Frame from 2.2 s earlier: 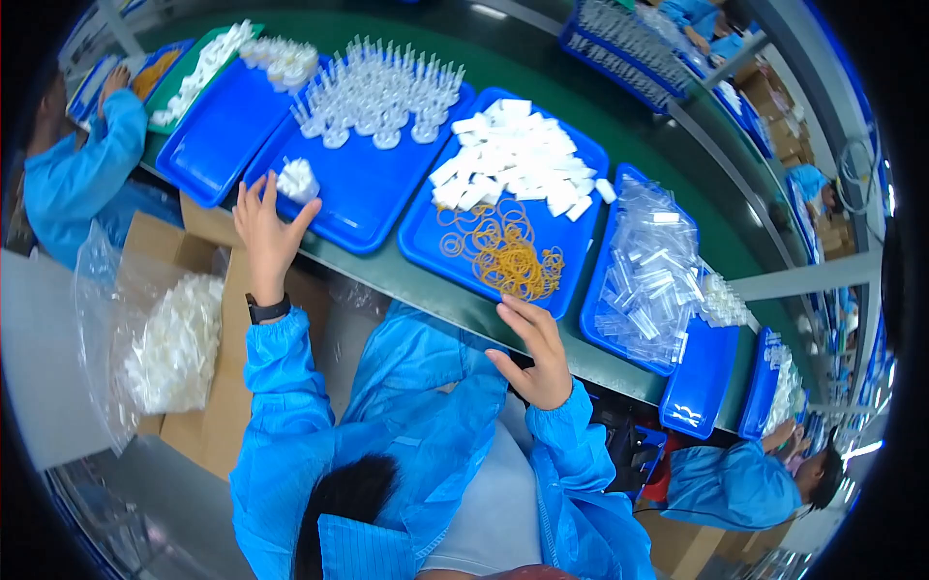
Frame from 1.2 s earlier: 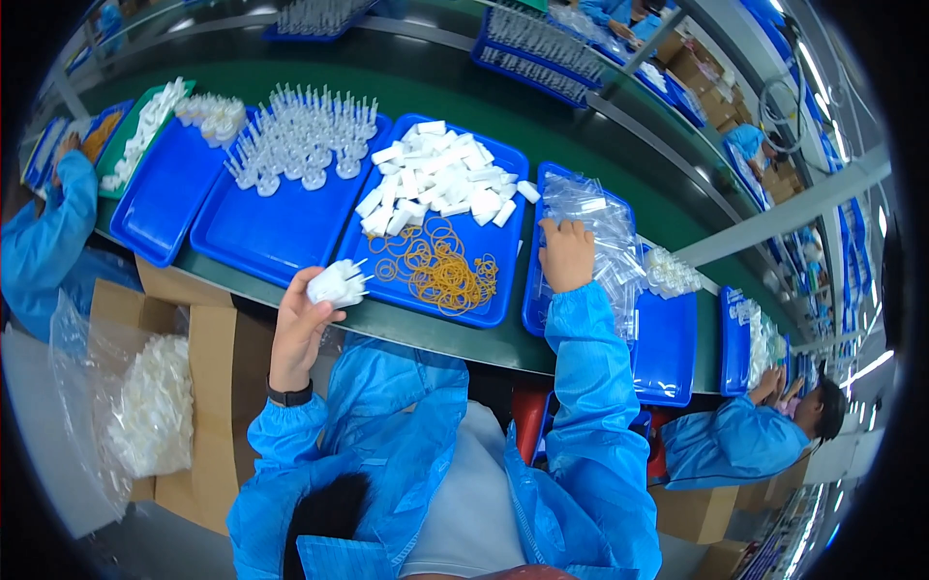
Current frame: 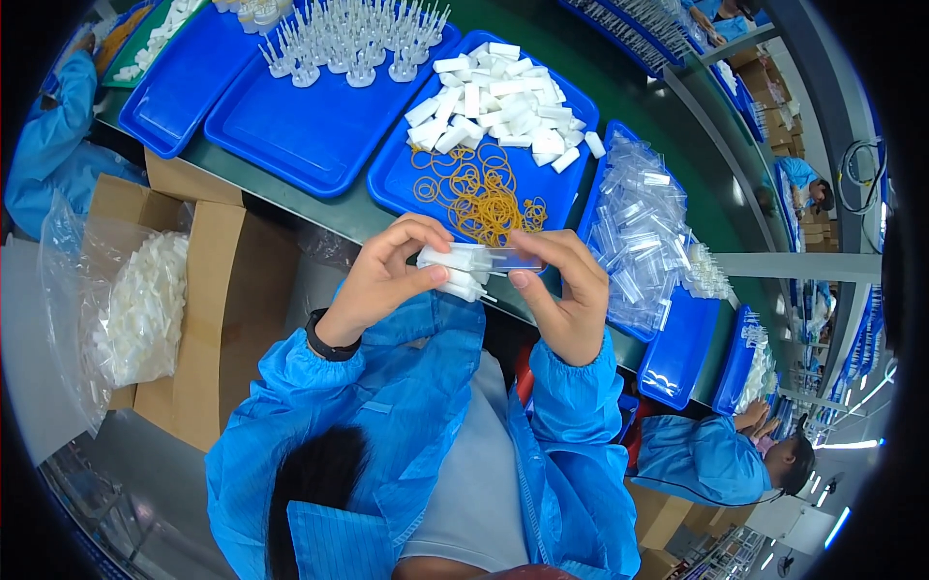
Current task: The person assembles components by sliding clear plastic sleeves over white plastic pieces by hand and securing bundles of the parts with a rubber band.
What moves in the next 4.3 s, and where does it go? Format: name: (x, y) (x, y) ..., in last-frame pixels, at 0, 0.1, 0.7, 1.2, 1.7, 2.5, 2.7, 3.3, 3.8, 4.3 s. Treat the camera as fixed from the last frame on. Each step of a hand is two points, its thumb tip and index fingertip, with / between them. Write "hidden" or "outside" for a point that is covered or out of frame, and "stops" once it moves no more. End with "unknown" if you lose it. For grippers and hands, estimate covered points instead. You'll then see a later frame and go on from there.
white plastic pronged assembly: (456, 270) (454, 272) (454, 275) (451, 274) (451, 276) (450, 271) (447, 272) (442, 266) (448, 279) (448, 290)
clear plastic sleeve: (507, 260) (498, 264) (466, 274) (481, 277) (478, 277) (480, 275) (477, 274) (488, 268) (474, 273) (454, 273)
left hand: (444, 281)/(448, 244) (452, 283)/(457, 245) (450, 296)/(461, 262) (453, 299)/(452, 266) (447, 294)/(449, 267) (451, 287)/(449, 268) (447, 287)/(446, 269) (408, 246)/(429, 214) (413, 269)/(439, 240) (403, 256)/(444, 258)
right hand: (509, 277)/(517, 238) (503, 279)/(521, 224) (480, 297)/(491, 247) (498, 292)/(505, 254) (492, 298)/(499, 256) (489, 292)/(500, 258) (484, 291)/(496, 258) (500, 287)/(517, 257) (488, 293)/(498, 267) (471, 296)/(480, 268)

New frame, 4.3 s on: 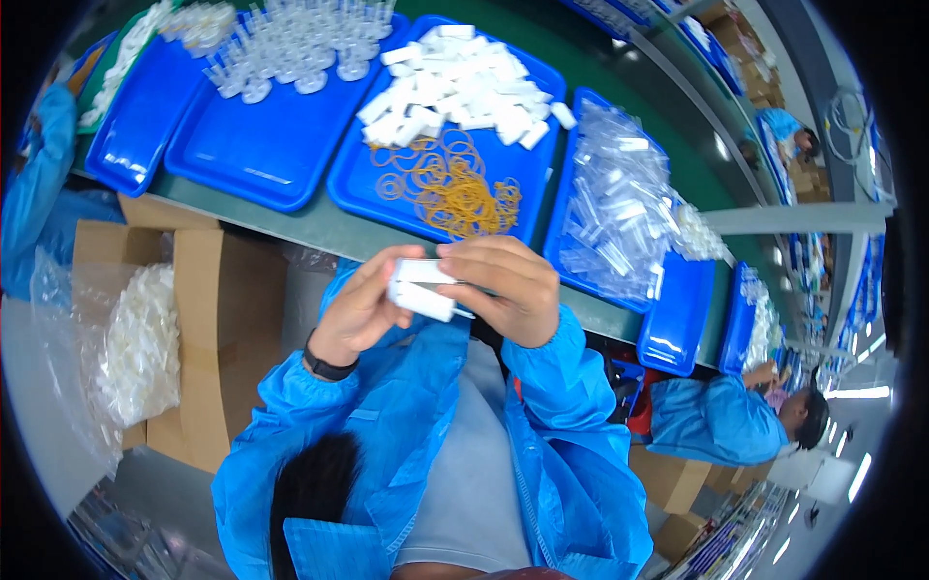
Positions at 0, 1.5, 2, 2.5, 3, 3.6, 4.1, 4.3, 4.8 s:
white plastic pronged assembly: (424, 289) (434, 270) (444, 273) (445, 274) (443, 271) (438, 270) (429, 273) (425, 273) (440, 286)
clear plastic sleeve: hidden (597, 228) (530, 275) (475, 279) (460, 282) (466, 274) (465, 277) (471, 277) (447, 277)
left hand: (373, 260)/(415, 255) (398, 271)/(420, 241) (409, 273)/(429, 246) (415, 274)/(432, 249) (437, 302)/(438, 264) (436, 293)/(431, 264) (437, 288)/(432, 267) (431, 289)/(430, 258) (396, 262)/(426, 251)
right hand: (445, 293)/(448, 264) (595, 226)/(590, 216) (527, 302)/(551, 257) (483, 300)/(494, 254) (471, 306)/(481, 261) (478, 294)/(484, 254) (474, 295)/(486, 258) (482, 292)/(492, 263) (471, 296)/(475, 273)

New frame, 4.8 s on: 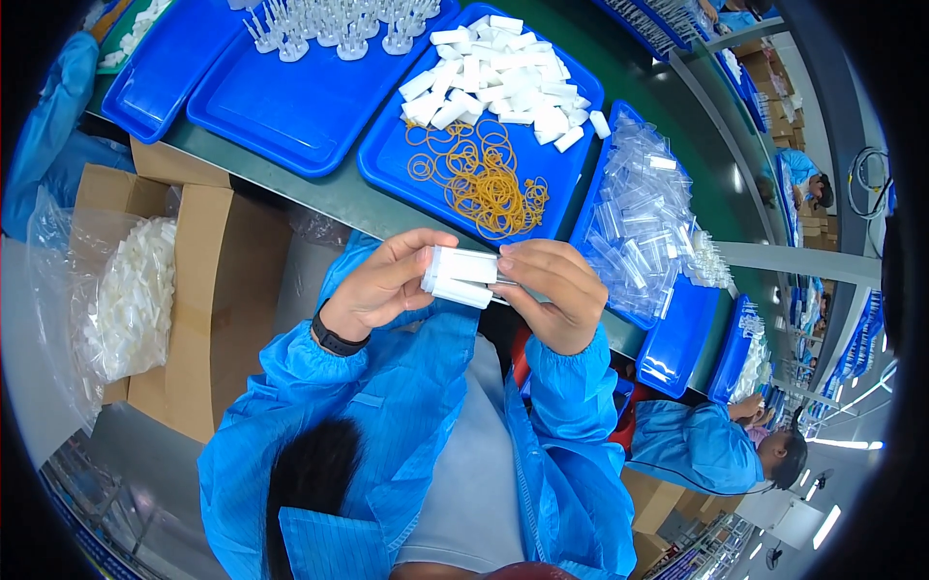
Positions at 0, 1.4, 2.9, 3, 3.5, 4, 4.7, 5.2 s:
clear plastic sleeve: hidden (607, 251) (501, 276) (501, 275) (495, 269) (488, 267) (481, 269) hidden
left hand: (421, 244)/(452, 237) (434, 260)/(455, 233) (465, 289)/(467, 256) (466, 283)/(464, 255) (464, 263)/(467, 243) (422, 242)/(452, 229) (457, 292)/(476, 248) (451, 273)/(466, 238)
right hand: (495, 290)/(505, 267) (609, 262)/(612, 245) (503, 295)/(526, 257) (504, 294)/(524, 259) (501, 286)/(526, 258) (522, 290)/(525, 265) (538, 283)/(538, 250) (614, 289)/(606, 267)

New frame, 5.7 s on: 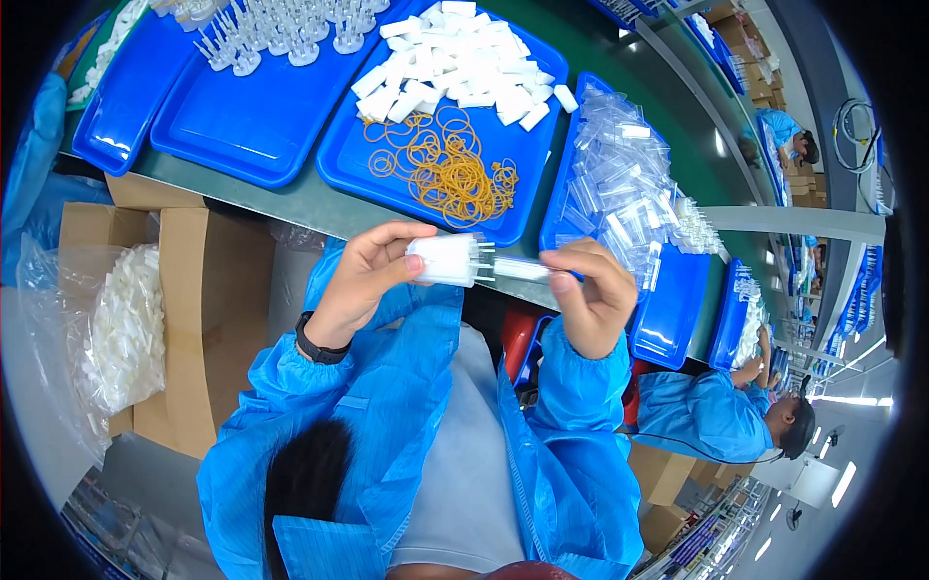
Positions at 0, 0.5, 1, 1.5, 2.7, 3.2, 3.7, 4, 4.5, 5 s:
clear plastic sleeve: (523, 270) (493, 264) (489, 252) (478, 260) (479, 254) (450, 257) (432, 240) (437, 244) hidden hidden
clear plastic sleeve: hidden hidden hidden hidden hidden hidden (576, 247) (573, 242) (581, 233) (523, 252)
left hand: (420, 263)/(431, 228) (416, 257)/(424, 225) (424, 263)/(435, 235) (439, 274)/(442, 243) (391, 236)/(409, 206) (401, 245)/(432, 234) (413, 259)/(414, 223) (418, 264)/(424, 225) (417, 265)/(424, 225) (427, 275)/(430, 229)
right hand: (547, 272)/(548, 253) (501, 282)/(502, 253) (496, 273)/(504, 227) (492, 276)/(498, 234) (496, 273)/(512, 245) (466, 280)/(473, 251) (574, 256)/(571, 238) (567, 250)/(567, 229) (570, 239)/(571, 213) (540, 273)/(557, 253)

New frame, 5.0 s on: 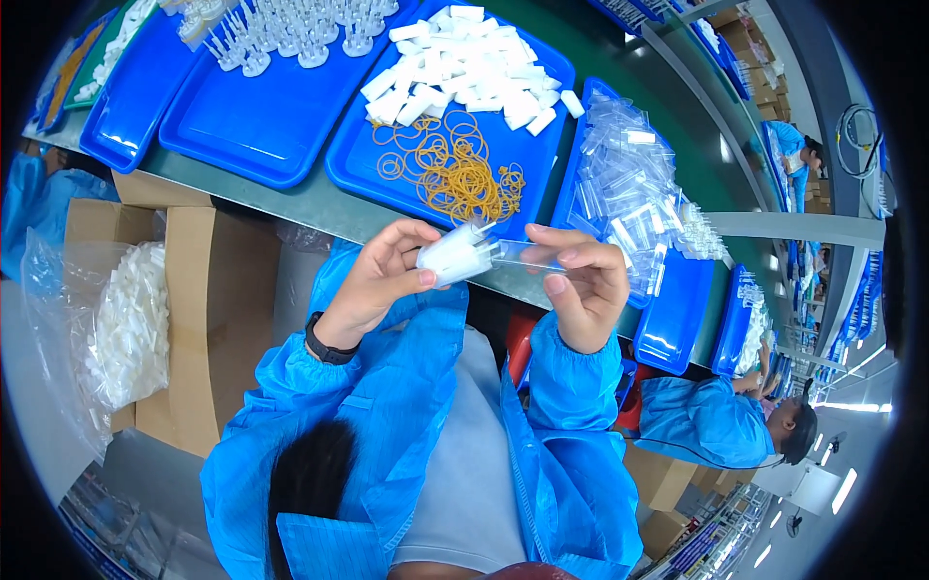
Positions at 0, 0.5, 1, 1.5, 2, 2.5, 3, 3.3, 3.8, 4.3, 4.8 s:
white plastic pronged assembly: (456, 255) (456, 270) (457, 264) (457, 267) (450, 267) (439, 255) (435, 257) (437, 263) (435, 263) (432, 268) (448, 279)
clear plastic sleeve: (528, 255) (501, 266) (501, 264) (491, 274) (487, 276) (486, 260) (477, 263) (480, 266) (478, 266) (465, 269) (449, 269)
left hand: (434, 277)/(437, 232) (429, 266)/(449, 238) (429, 253)/(450, 239) (458, 284)/(462, 251) (455, 278)/(455, 260) (399, 228)/(425, 206) (395, 243)/(423, 220) (397, 247)/(427, 225) (398, 245)/(426, 229) (386, 247)/(421, 231) (403, 252)/(436, 248)
right hand: (545, 277)/(562, 256) (516, 287)/(521, 275) (520, 281)/(524, 251) (509, 289)/(512, 255) (507, 290)/(510, 259) (516, 280)/(517, 251) (507, 285)/(509, 261) (509, 282)/(513, 255) (509, 286)/(513, 260) (495, 292)/(497, 268) (477, 294)/(468, 264)

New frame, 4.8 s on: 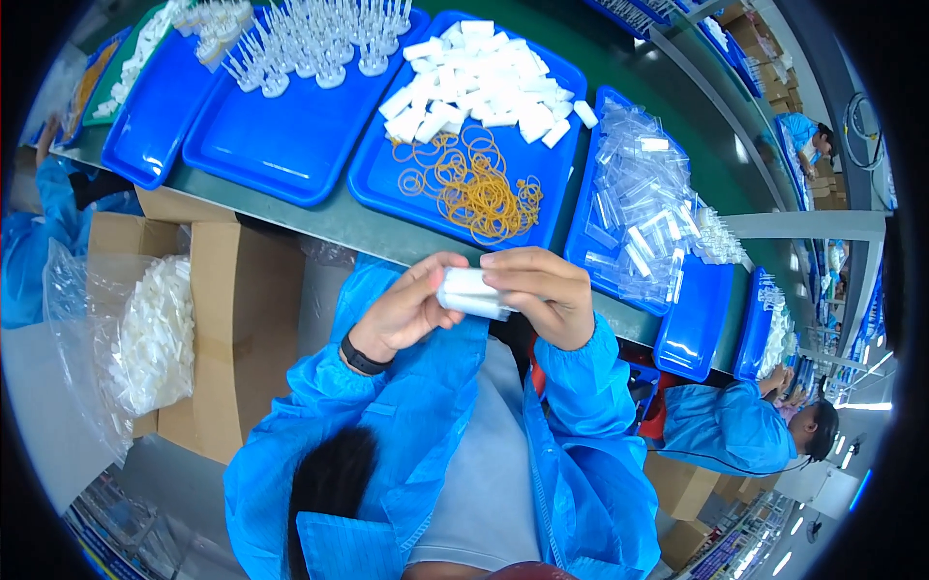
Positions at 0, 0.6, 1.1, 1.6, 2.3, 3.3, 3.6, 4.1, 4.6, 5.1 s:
white plastic pronged assembly: (472, 291) (433, 254) (407, 251) (404, 244) (424, 238) (446, 248) (426, 236) (431, 251) (442, 251) (449, 246)
yellow rubber band: hidden hidden hidden (488, 165) (474, 203) (449, 248) (424, 251) (431, 245) (444, 246) (449, 240)
left hand: (428, 266)/(459, 261) (457, 284)/(460, 233) (435, 273)/(435, 236) (434, 266)/(433, 230) (451, 267)/(440, 193) (451, 262)/(432, 167) (451, 252)/(433, 187) (404, 213)/(457, 232) (428, 239)/(449, 211) (429, 241)/(448, 212)
right hand: (499, 305)/(490, 276) (471, 201)/(474, 179) (476, 167)/(479, 157) (501, 163)/(501, 163) (490, 228)/(478, 158) (458, 270)/(441, 208) (440, 281)/(455, 216) (441, 281)/(451, 219) (450, 288)/(461, 208) (457, 281)/(471, 206)

